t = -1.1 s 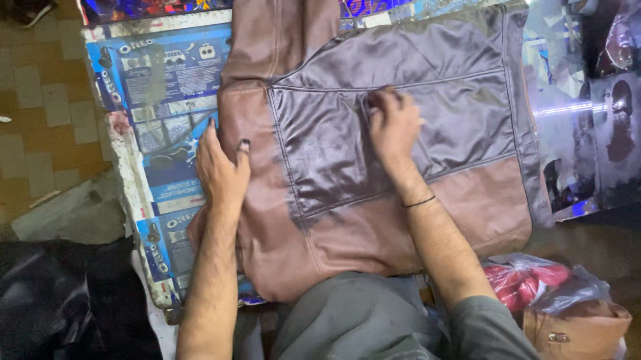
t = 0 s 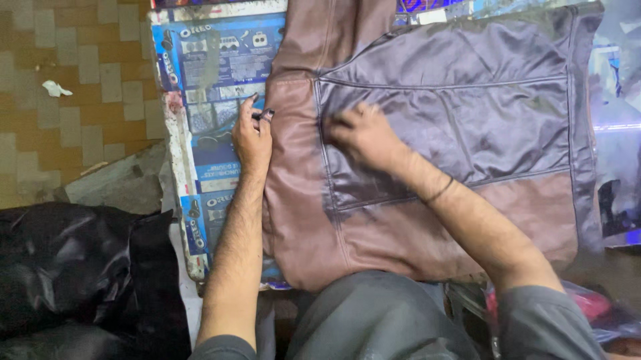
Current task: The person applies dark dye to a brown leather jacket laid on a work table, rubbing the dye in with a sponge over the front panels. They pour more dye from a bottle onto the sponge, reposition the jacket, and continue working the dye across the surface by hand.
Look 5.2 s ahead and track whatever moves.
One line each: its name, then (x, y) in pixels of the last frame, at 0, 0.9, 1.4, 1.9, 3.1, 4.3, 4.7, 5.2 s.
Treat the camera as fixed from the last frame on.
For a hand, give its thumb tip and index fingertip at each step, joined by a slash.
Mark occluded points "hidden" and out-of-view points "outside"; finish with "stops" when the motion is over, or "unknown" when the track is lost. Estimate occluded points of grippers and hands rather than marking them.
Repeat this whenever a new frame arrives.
brown leather jacket: (421, 194) (421, 194) (421, 194) (418, 181) (369, 105) (382, 102) (390, 115) (377, 126)
dye-stained sponge: (335, 128) (492, 136) (515, 87) hidden hidden outside outside outside
left hand: (269, 113)/(254, 96) (257, 105)/(248, 88) (265, 108)/(240, 90) (268, 85)/(226, 86) unknown
right hand: (341, 144)/(328, 130) (467, 150)/(466, 138) (499, 101)/(520, 80) unknown

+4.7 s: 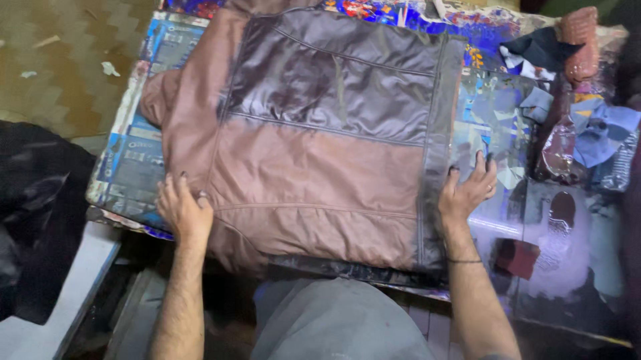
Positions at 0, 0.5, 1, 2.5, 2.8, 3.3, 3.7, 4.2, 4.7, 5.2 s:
dye-stained sponge: (517, 258) (522, 256) (456, 171) (429, 161) (426, 230) (444, 232) (429, 224) (432, 228) (441, 257) (428, 288)
left hand: (208, 197)/(187, 178) (400, 202)/(403, 174) (395, 198)/(397, 173) (397, 192)/(401, 173) (399, 196)/(403, 175) (393, 243)/(405, 219) (394, 265)/(404, 226) (391, 267)/(402, 227) (386, 272)/(402, 242) (386, 269)/(404, 235)
right hand: (454, 168)/(484, 151) (506, 253)/(532, 247) (453, 180)/(459, 166) (431, 173)/(423, 166) (433, 236)/(421, 226) (447, 247)/(439, 234) (430, 243)/(421, 229) (434, 245)/(424, 233) (440, 280)/(428, 262) (426, 302)/(416, 287)

